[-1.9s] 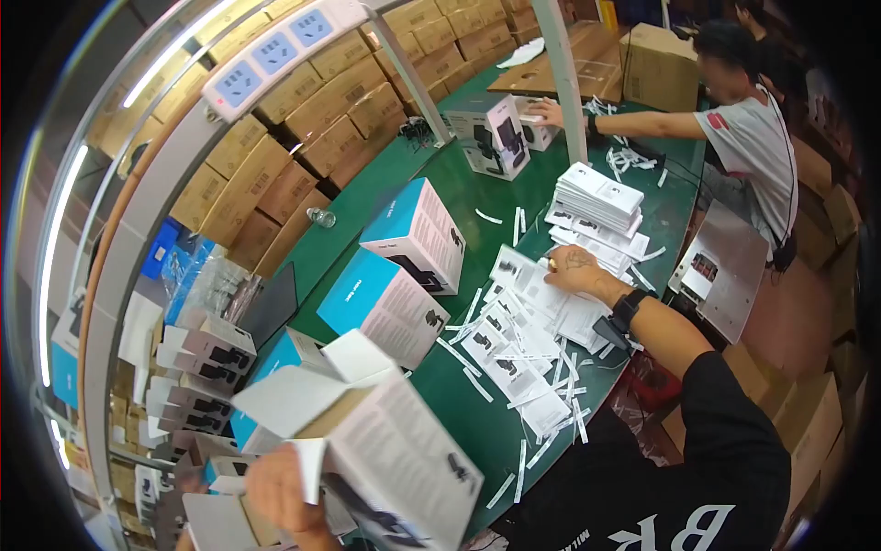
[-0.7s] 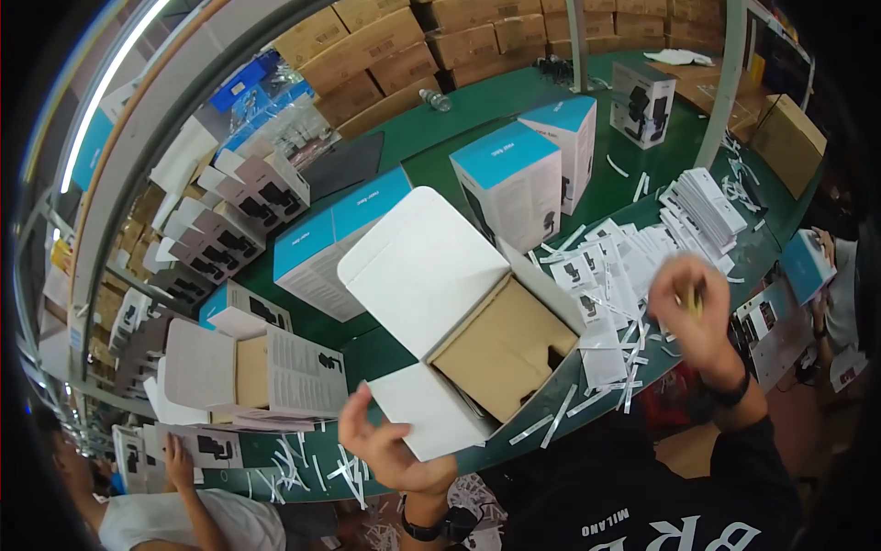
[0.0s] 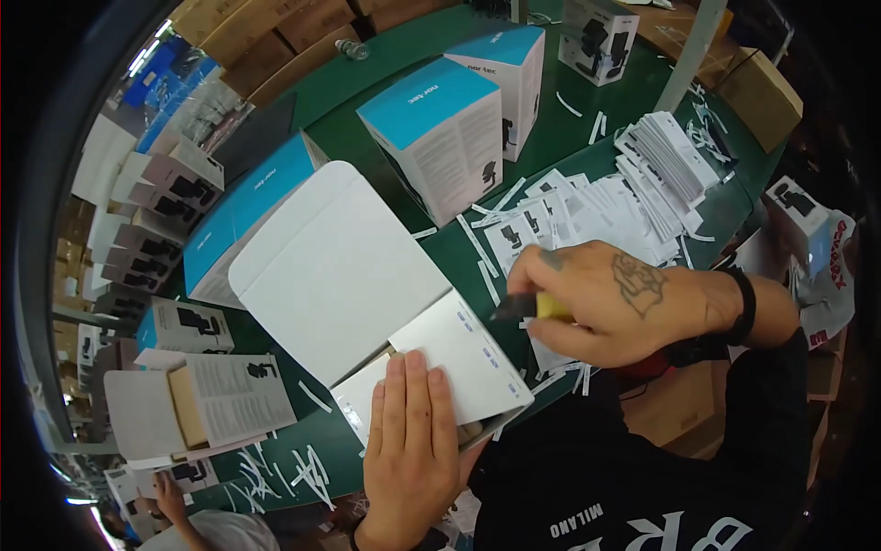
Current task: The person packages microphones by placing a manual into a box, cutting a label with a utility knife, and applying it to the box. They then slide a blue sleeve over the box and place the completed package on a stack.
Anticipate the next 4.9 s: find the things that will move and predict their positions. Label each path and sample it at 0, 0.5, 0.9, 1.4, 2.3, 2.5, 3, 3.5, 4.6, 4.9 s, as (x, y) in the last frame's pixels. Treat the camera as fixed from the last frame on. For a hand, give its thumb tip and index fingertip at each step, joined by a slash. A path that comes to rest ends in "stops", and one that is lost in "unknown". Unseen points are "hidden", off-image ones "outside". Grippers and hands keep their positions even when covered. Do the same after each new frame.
white microphone box with blue lid: (434, 379) (426, 377) (420, 389) (412, 394) (398, 402) (409, 414) (393, 429) (382, 417) (386, 407) (382, 409)
yellow utility knife: (537, 306) (509, 314) (497, 338) (490, 314) (467, 363) (568, 213) (351, 438) (340, 418) (339, 416) (340, 408)
left hand: (481, 435)/(435, 372) (478, 440)/(436, 375) (473, 449)/(427, 388) unknown
right hand: (542, 335)/(520, 275) (515, 347)/(483, 296) (499, 366)/(460, 314) (501, 333)/(486, 297) (483, 361)/(460, 352) (558, 232)/(527, 194) (378, 452)/(348, 436) (367, 444)/(324, 424) (361, 435)/(322, 425) (367, 426)/(326, 413)

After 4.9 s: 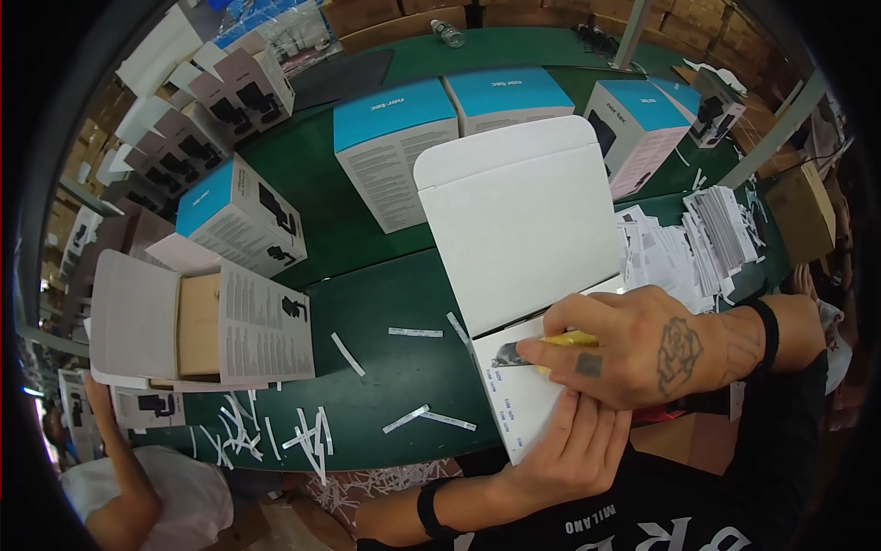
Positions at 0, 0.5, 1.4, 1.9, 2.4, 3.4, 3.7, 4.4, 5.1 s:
white microphone box with blue lid: (551, 361) (549, 362) (605, 364) (598, 366) (613, 356) (724, 378) (775, 402) (771, 354) (772, 358)
yellow utility knife: (548, 344) (533, 353) (536, 347) (595, 342) (541, 378) (770, 121) (794, 439) (806, 348) (808, 352)
left hand: (608, 426)/(613, 396) (608, 427)/(617, 399) (649, 424)/(659, 392) (643, 434)/(652, 397) (654, 420)/(666, 388) (716, 445)/(729, 400) (728, 521)/(747, 445) (774, 401)/(772, 347) (777, 405)/(772, 356)
right hand: (569, 370)/(535, 347) (545, 383)/(508, 360) (565, 367)/(557, 328) (607, 367)/(613, 324) (562, 390)/(549, 346) (777, 155)/(712, 99) (782, 453)/(801, 405) (808, 373)/(801, 366) (811, 375)/(799, 371)

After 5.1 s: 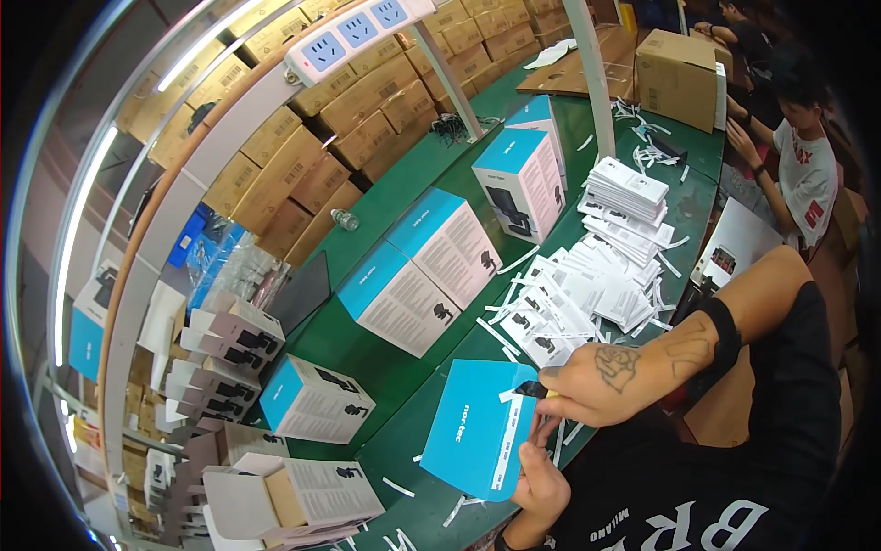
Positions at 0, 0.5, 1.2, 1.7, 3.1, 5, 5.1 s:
white microphone box with blue lid: (479, 427) (484, 415) (463, 428) (449, 442) (443, 446) (393, 328) (392, 324)
yellow utility knife: (544, 391) (544, 348) (518, 372) (496, 405) (492, 454) (583, 355) (579, 355)
left hand: (515, 448)/(514, 411) (530, 431)/(511, 399) (480, 458)/(474, 427) (454, 476)/(479, 459) (464, 475)/(440, 458) (367, 341)/(345, 304) (369, 343)/(347, 303)
right hand: (539, 414)/(560, 402) (541, 380)/(556, 354) (508, 422)/(466, 358) (484, 443)/(461, 410) (480, 458)/(465, 445) (562, 368)/(565, 367) (558, 368)/(561, 367)

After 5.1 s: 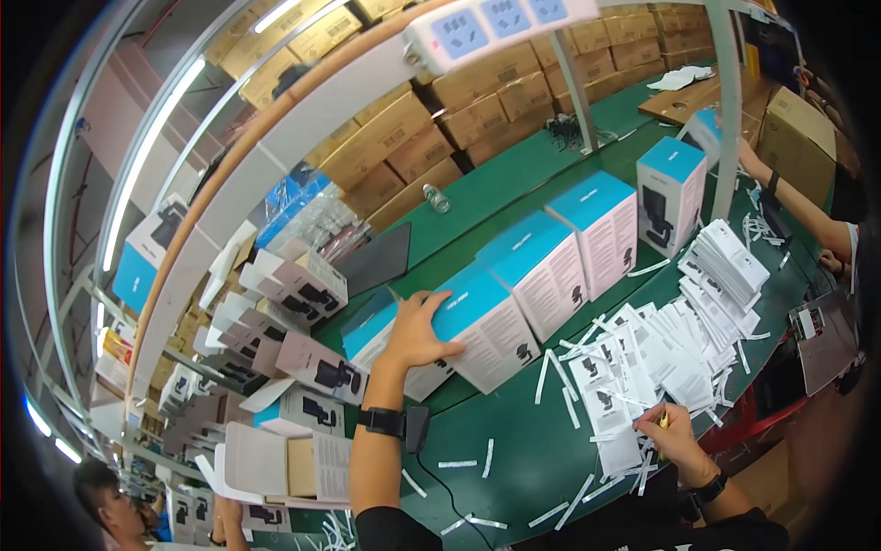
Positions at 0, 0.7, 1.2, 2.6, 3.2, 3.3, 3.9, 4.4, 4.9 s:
white microphone box with blue lid: (485, 331) (525, 342) stops
yellow utility knife: (662, 422) (485, 405) (500, 368) (677, 354) (738, 320) (729, 433) (400, 542) (412, 495) (430, 483)
closed white microphone box with blue lid: (381, 344) (410, 349) (416, 345) (449, 323) stops
open white microphone box with cardboard insert: (321, 369) (321, 369) (321, 369) (440, 408) (531, 456) (527, 460) (533, 495) (515, 493) (515, 493)
white folded instruction manual: hidden hidden hidden (662, 345) (668, 262) (621, 358) outside outside (444, 517)
left hand: (456, 347)/(443, 296) (397, 357)/(378, 300) (404, 361)/(393, 305) (417, 443)/(420, 441) (449, 509)/(448, 508) (443, 515)/(444, 515) outside/(435, 547) outside/(426, 544) (437, 540)/(437, 511)
right hand: (638, 428)/(641, 427) (490, 412)/(482, 404) (497, 377)/(497, 366) (665, 374)/(673, 345) (703, 322)/(708, 303) (678, 418)/(676, 389) (448, 550)/(467, 546) (413, 525)/(428, 514) (399, 499)/(411, 493)

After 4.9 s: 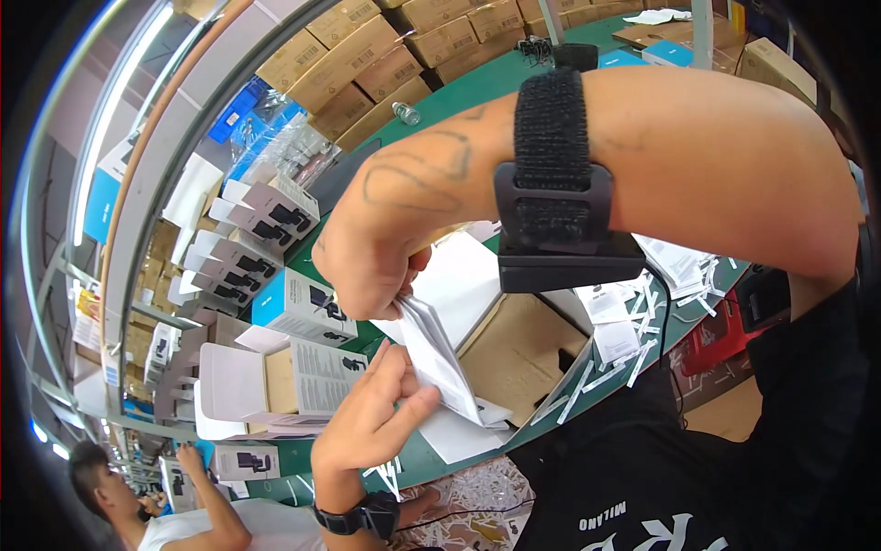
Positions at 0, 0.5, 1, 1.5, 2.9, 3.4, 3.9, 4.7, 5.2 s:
yellow utility knife: (421, 279) (444, 258) (466, 236) (578, 223) (563, 261) (571, 266) (588, 264) (568, 303) (580, 285)
white folded instruction manual: (440, 358) (442, 354) (484, 402) (448, 383) (448, 383) hidden hidden hidden hidden
left hand: (433, 402)/(430, 368) (445, 412)/(417, 336) (513, 441)/(398, 403) (463, 418)/(424, 390) (457, 441)/(437, 387) (468, 423)/(444, 392) (479, 399)/(465, 383) (532, 395)/(490, 346) (536, 372)/(514, 320)
right hand: (382, 306)/(397, 296) (401, 324)/(419, 315) (471, 285)/(441, 246) (564, 263)/(535, 221) (558, 291)/(523, 260) (568, 296)/(533, 265) (589, 286)/(554, 257) (547, 357)/(522, 280) (559, 293)/(548, 256)

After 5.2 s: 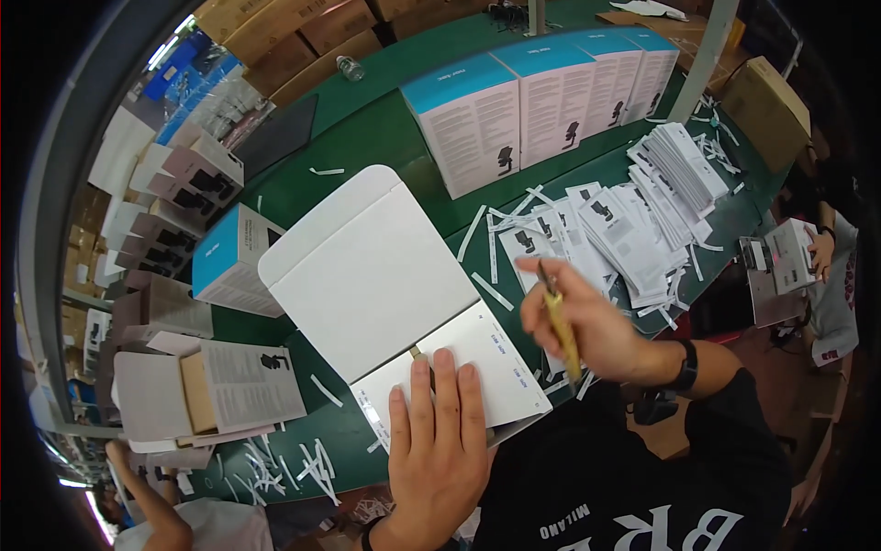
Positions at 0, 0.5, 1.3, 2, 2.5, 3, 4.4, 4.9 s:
yellow utility knife: (559, 324) (535, 335) (513, 330) (532, 311) (551, 243) (383, 413) (374, 405) (342, 431)
open white microphone box with cardboard insert: (452, 386) (436, 381) (438, 373) (437, 383) (424, 392) (423, 411) stops
left hand: (490, 430)/(463, 370) (481, 417)/(456, 366) (481, 411)/(454, 363) (484, 425)/(456, 369) (449, 429)/(433, 386) (458, 451)/(433, 422) (456, 461)/(450, 448) (462, 464)/(451, 452)
right hand: (530, 337)/(514, 274) (544, 347)/(507, 314) (520, 344)/(476, 309) (529, 346)/(506, 320) (545, 286)/(540, 250) (404, 429)/(350, 379) (400, 425)/(364, 402) (365, 442)/(335, 421)

